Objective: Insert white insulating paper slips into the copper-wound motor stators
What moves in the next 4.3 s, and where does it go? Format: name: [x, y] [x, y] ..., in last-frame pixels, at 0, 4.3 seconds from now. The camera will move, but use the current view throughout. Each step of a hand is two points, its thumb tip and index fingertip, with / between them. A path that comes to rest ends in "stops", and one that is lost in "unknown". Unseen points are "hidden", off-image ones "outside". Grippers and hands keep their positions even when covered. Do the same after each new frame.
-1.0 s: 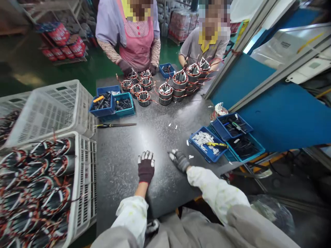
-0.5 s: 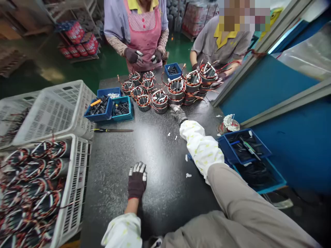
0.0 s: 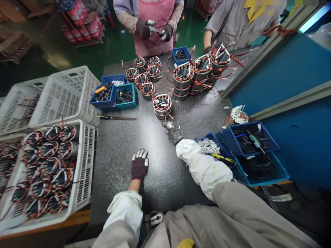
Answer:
copper-wound motor stator: [162, 106] [162, 170]
left hand: [145, 160]/[147, 152] [170, 167]/[167, 158]
right hand: [165, 121]/[162, 126] [197, 166]/[194, 166]

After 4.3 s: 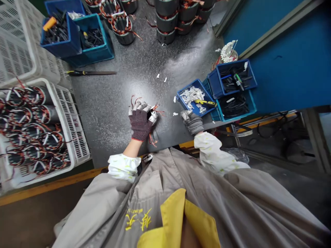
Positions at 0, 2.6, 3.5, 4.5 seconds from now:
left hand: [154, 115]/[151, 108] [187, 108]/[191, 105] [155, 114]/[147, 104] [154, 116]/[146, 109]
right hand: [180, 115]/[178, 115] [205, 99]/[203, 93] [160, 105]/[156, 99] [157, 104]/[157, 110]

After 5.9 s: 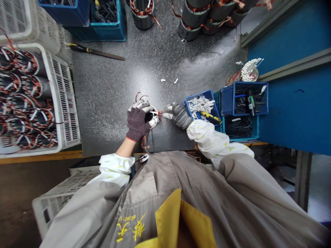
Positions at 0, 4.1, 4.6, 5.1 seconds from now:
blue bin of black sleeves and pens: [247, 99] hidden [248, 121] [248, 121]

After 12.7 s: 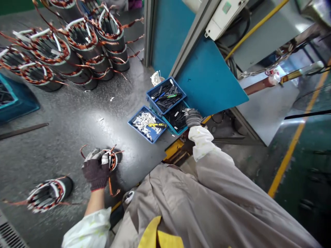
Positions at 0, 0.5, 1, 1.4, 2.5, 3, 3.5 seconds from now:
copper-wound motor stator: [109, 161] [110, 160] [107, 165] [107, 165] [108, 165] [109, 164] [99, 187]
thin black insulating sleeve: hidden hidden [132, 141] [126, 141] [115, 149] hidden hidden
left hand: [106, 154]/[106, 152] [106, 156]/[107, 152] [108, 160]/[109, 155] [108, 159]/[109, 154] [110, 156]/[110, 152] [109, 156]/[109, 152] [116, 182]/[113, 174]
right hand: [187, 112]/[186, 112] [182, 113]/[183, 113] [131, 142]/[133, 142] [125, 142]/[124, 142] [98, 144]/[105, 144] [99, 146]/[109, 144] [125, 142]/[131, 144]

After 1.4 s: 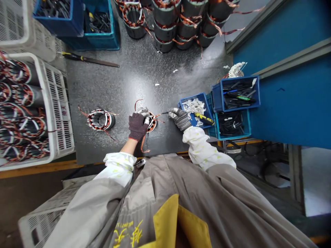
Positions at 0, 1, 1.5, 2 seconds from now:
copper-wound motor stator: [148, 122] [147, 122] [148, 123] [136, 134]
thin black insulating sleeve: [165, 113] [153, 113] hidden hidden
left hand: [147, 118]/[149, 115] [148, 117]/[148, 114] [147, 116]/[147, 113] [143, 140]/[143, 133]
right hand: [167, 113]/[165, 113] [149, 100]/[152, 104] [149, 103]/[155, 106] [164, 113]/[166, 117]

